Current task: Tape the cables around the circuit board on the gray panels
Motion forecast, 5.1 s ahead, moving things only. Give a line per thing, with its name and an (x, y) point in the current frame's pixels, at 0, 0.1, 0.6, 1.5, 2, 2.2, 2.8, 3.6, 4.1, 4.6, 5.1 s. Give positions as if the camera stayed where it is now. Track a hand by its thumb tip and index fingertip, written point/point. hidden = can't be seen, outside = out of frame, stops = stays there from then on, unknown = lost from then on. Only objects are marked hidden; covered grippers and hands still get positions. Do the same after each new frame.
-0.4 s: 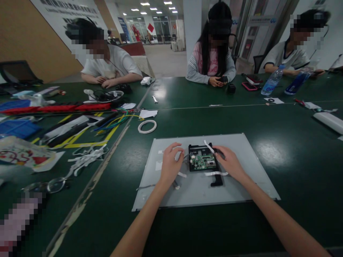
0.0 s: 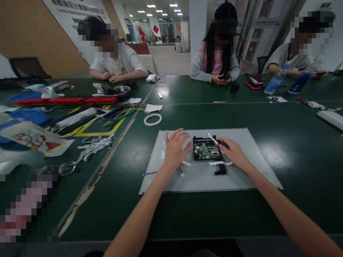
white tape strip: (216, 141) (216, 141) (216, 141) (215, 142) (217, 144) (217, 144) (219, 140) (209, 152) (207, 154) (208, 166) (207, 162)
left hand: (188, 142)/(190, 140) (187, 141)/(191, 138) (183, 150)/(188, 145) (179, 148)/(178, 150) (186, 153)/(186, 155) (188, 155)/(188, 156) (195, 164)/(201, 155) (194, 157)/(196, 146) (196, 161)/(199, 164) (197, 164)/(203, 164) (193, 155)/(195, 145)
right hand: (221, 146)/(216, 140) (221, 146)/(216, 140) (220, 146)/(215, 141) (224, 145)/(220, 145) (226, 154)/(221, 151) (226, 152)/(223, 153) (228, 145)/(224, 144) (220, 154)/(217, 153) (218, 153)/(214, 152) (208, 161)/(200, 160) (206, 166)/(202, 158)

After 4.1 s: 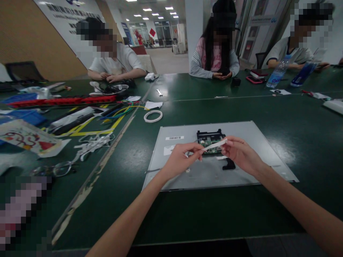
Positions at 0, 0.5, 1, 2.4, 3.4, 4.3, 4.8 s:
white tape strip: (214, 146) (216, 158) (214, 154) (212, 158) (209, 154) stops
left hand: (203, 152)/(206, 156) (204, 156)/(210, 155) (199, 146)/(201, 136) (206, 152)/(210, 149) (193, 139)/(201, 140) (202, 145)/(208, 149) (197, 142)/(205, 145)
right hand: (226, 142)/(222, 143) (217, 152)/(207, 152) (214, 157)/(209, 150) (212, 162)/(210, 162) (213, 161)/(210, 160) (212, 162)/(209, 160) (211, 163)/(209, 162)

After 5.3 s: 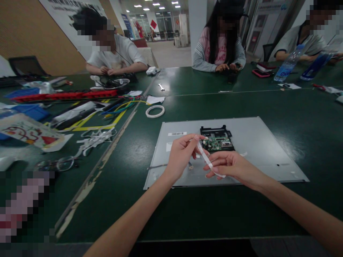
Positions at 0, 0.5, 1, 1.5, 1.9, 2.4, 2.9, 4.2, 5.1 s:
white tape strip: (207, 158) (206, 157) (202, 156) (204, 151) (206, 152) (209, 154) (207, 152) (205, 152) (207, 147)
left hand: (201, 137)/(206, 137) (196, 135)/(197, 131) (188, 130)/(189, 120) (205, 144)/(212, 139) (207, 145)/(213, 141) (208, 148)/(217, 146) (206, 145)/(213, 142) (204, 142)/(210, 138) (210, 152)/(217, 150)
right hand: (213, 172)/(206, 163) (215, 175)/(204, 160) (220, 177)/(202, 158) (220, 166)/(205, 150) (218, 162)/(206, 149) (215, 166)/(207, 157) (213, 166)/(206, 152) (210, 169)/(206, 168) (211, 161)/(207, 161)

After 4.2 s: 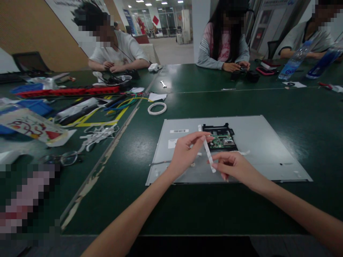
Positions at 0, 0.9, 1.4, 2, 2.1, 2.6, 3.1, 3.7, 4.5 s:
white tape strip: (207, 149) (209, 144) (207, 142) (207, 140) (207, 141) (209, 143) (212, 143) (209, 140) (209, 144)
left hand: (206, 139)/(212, 135) (213, 149)/(219, 147) (210, 143)/(214, 141) (209, 142)/(212, 132) (210, 143)/(213, 133) (210, 146)/(214, 135) (212, 151)/(219, 140) (212, 149)/(216, 136) (208, 144)/(207, 124)
right hand: (212, 166)/(208, 165) (213, 159)/(208, 158) (214, 160)/(209, 151) (216, 163)/(207, 153) (216, 163)/(207, 154) (216, 164)/(208, 157) (216, 164)/(211, 161) (216, 164)/(209, 157) (217, 159)/(211, 154)

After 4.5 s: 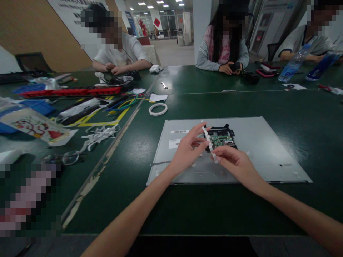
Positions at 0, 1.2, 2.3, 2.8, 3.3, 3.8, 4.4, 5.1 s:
white tape strip: (210, 144) (214, 134) (231, 132) stops
left hand: (209, 144)/(208, 125) (195, 131)/(195, 122) (217, 132)/(223, 126) (216, 131)/(223, 128) (217, 132)/(223, 128) (217, 132)/(223, 128) (218, 132)/(223, 129) (217, 132)/(222, 123)
right hand: (218, 160)/(212, 154) (226, 146)/(222, 144) (235, 134)/(235, 130) (235, 134)/(235, 132) (237, 135)/(235, 132) (237, 137)/(233, 133) (235, 137)/(235, 132) (238, 141)/(237, 134)

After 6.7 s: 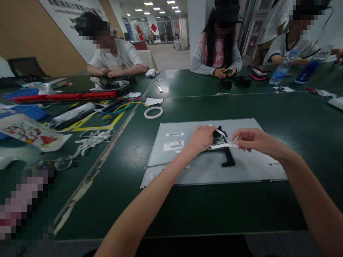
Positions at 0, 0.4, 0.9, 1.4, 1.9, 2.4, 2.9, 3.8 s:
white tape strip: (224, 145) (224, 147) (229, 138) (228, 144) (228, 152) stops
left hand: (212, 134)/(217, 128) (214, 129)/(220, 119) (227, 141)/(227, 147) (229, 147)/(227, 154) (225, 153)/(224, 161) (225, 154)/(220, 162) (225, 157)/(219, 160) (222, 157)/(215, 159)
right hand: (235, 145)/(232, 143) (235, 146)/(231, 145) (234, 136)/(230, 136) (230, 146)/(229, 148) (236, 153)/(235, 157) (236, 154)/(237, 159) (235, 154)/(237, 159) (239, 154)/(239, 152)

